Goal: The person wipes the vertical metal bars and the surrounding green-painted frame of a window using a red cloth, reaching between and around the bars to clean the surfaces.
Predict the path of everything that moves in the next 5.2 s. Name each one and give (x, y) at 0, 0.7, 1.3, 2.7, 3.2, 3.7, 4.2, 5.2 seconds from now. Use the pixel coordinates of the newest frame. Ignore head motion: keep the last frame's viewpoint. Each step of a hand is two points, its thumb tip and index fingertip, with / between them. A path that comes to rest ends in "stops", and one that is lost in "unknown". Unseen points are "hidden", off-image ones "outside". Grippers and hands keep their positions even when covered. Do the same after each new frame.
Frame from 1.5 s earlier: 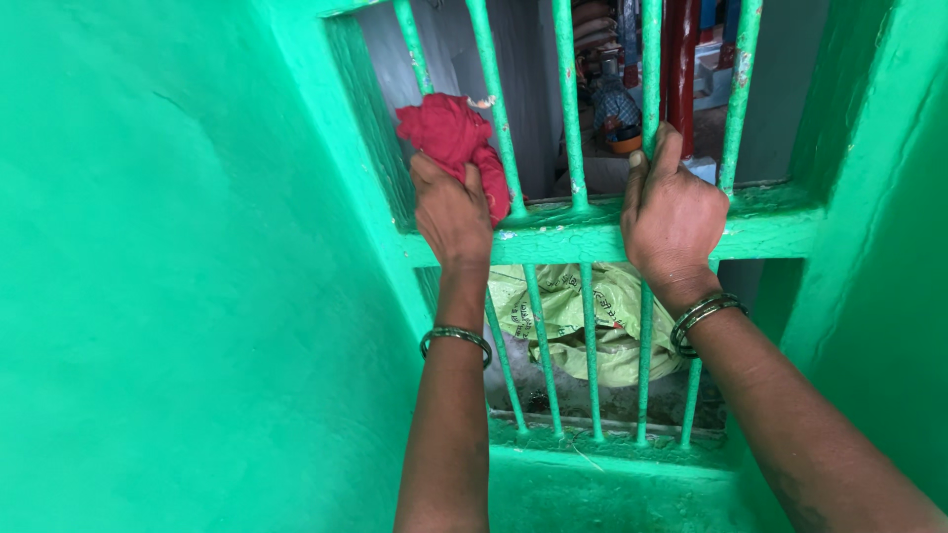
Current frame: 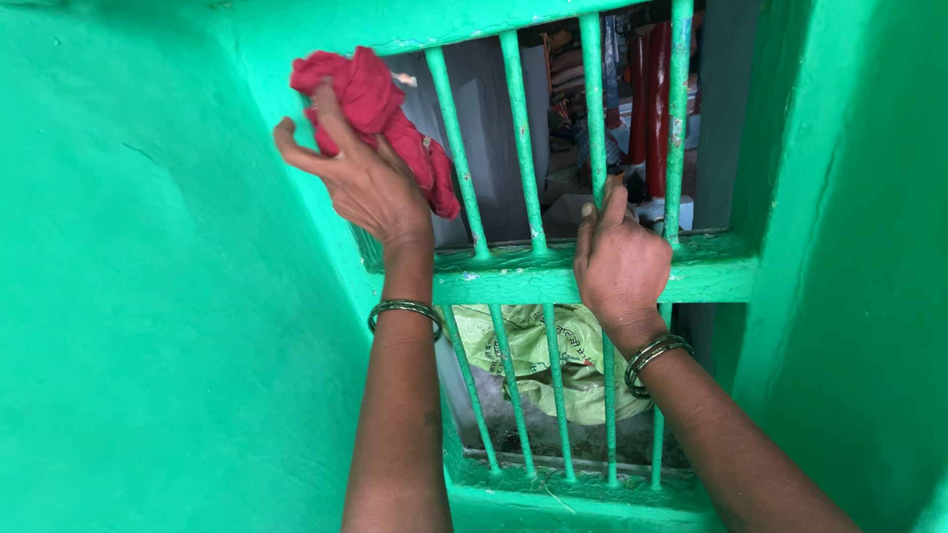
red cloth: (366, 113) (378, 122) (391, 115) (417, 214) (441, 105) (457, 119) (472, 189) (511, 87)
left hand: (381, 145)/(316, 95) (392, 97)/(335, 95) (408, 100)/(353, 103) (435, 226)/(384, 211) (465, 118)/(404, 117) (481, 120)/(432, 123) (496, 194)/(447, 197) (541, 96)/(483, 109)

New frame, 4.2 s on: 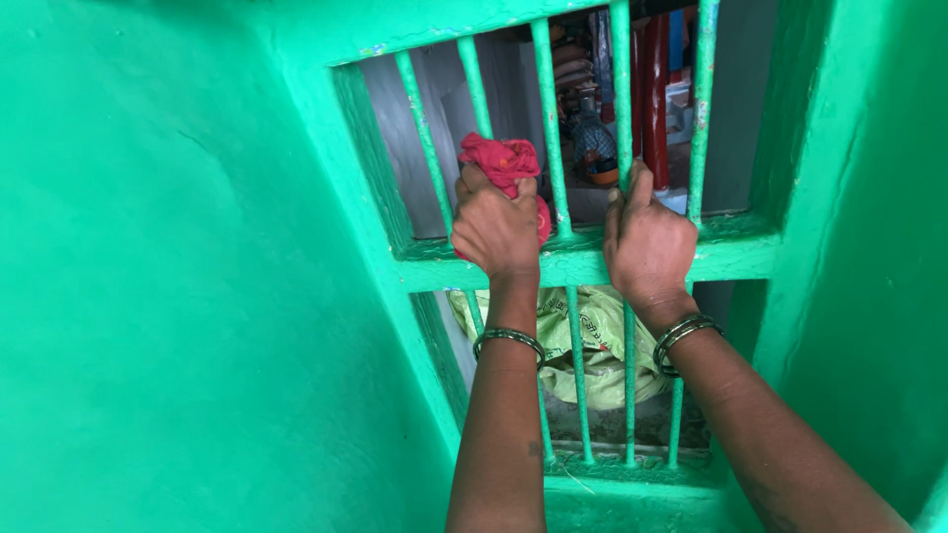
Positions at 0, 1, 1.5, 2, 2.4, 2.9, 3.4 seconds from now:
red cloth: (502, 172) (546, 69) (548, 94) (555, 171) (554, 186) (541, 200) (560, 200)
left hand: (526, 177)/(478, 180) (576, 78)/(519, 90) (578, 96)/(527, 107) (584, 178)/(535, 184) (579, 194)/(531, 199) (567, 194)/(527, 184) (584, 204)/(536, 197)
right hand: (615, 195)/(638, 163) (618, 198)/(642, 164) (612, 195)/(636, 159) (607, 197)/(632, 161) (600, 199)/(623, 168) (616, 205)/(634, 178) (692, 230)/(734, 182)

